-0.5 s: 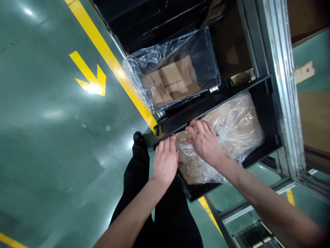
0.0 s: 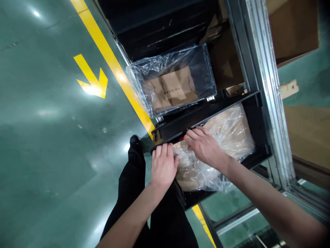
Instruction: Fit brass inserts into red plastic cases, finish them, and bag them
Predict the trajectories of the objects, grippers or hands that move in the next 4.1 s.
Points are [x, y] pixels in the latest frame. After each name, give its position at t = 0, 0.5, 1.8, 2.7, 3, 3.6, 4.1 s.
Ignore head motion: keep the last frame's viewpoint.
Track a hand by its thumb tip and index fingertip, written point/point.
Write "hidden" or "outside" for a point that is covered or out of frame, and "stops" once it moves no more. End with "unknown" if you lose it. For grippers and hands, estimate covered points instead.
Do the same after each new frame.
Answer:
clear bag of red cases with cardboard cover: [216, 148] [214, 156] [212, 144] [211, 136] [212, 139] [239, 149] [249, 154]
left hand: [177, 156]/[173, 147] [175, 164]/[176, 153] [175, 156]/[174, 155] [186, 150]/[186, 140] [190, 152]/[189, 142] [234, 190]/[226, 185] [239, 178]/[241, 181]
right hand: [190, 144]/[187, 143] [199, 153]/[189, 150] [200, 166]/[195, 160] [190, 177]/[196, 177] [195, 172]/[201, 177] unknown

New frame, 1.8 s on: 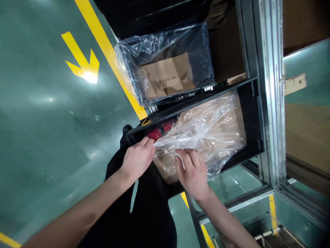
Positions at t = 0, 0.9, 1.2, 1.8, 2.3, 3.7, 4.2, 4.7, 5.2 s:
clear bag of red cases with cardboard cover: [199, 136] [207, 133] [208, 136] [233, 149] [236, 150] [228, 159] [230, 159] [232, 159] [222, 155]
left hand: [152, 146]/[153, 145] [167, 140]/[168, 130] [172, 143]/[171, 132] [212, 185]/[206, 180] [221, 173]/[223, 177] unknown
right hand: [176, 158]/[172, 150] [172, 169]/[180, 169] [177, 164]/[185, 170] unknown

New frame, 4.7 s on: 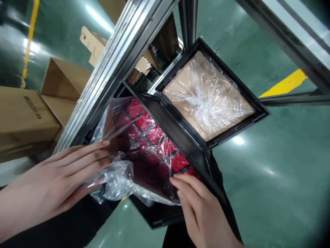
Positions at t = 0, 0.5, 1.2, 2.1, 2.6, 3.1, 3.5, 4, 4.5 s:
clear bag of red cases with cardboard cover: [139, 155] [141, 163] [145, 169] [152, 157] [149, 153] stops
clear bag of red cases with cardboard cover: [207, 96] [207, 96] [207, 96] [207, 96] [207, 96] [200, 95] stops
right hand: [181, 194]/[167, 181] [127, 124]/[133, 122] [103, 138]/[111, 134] [177, 146]/[185, 142] [205, 135]/[202, 132] [206, 135]/[201, 132] [206, 133]/[201, 136] [215, 123]/[210, 127] [237, 102]/[233, 97]

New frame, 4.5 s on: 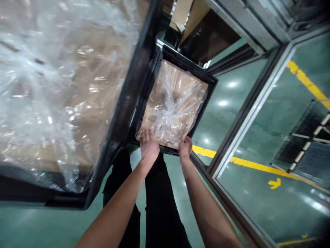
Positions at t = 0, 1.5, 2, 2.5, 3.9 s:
clear bag of red cases with cardboard cover: [173, 107] [210, 102] [193, 98] [204, 101] [174, 107]
right hand: [181, 138]/[182, 134] [184, 140]/[193, 134] [202, 109]/[203, 107] [202, 107]/[208, 101] [163, 68]/[165, 61]

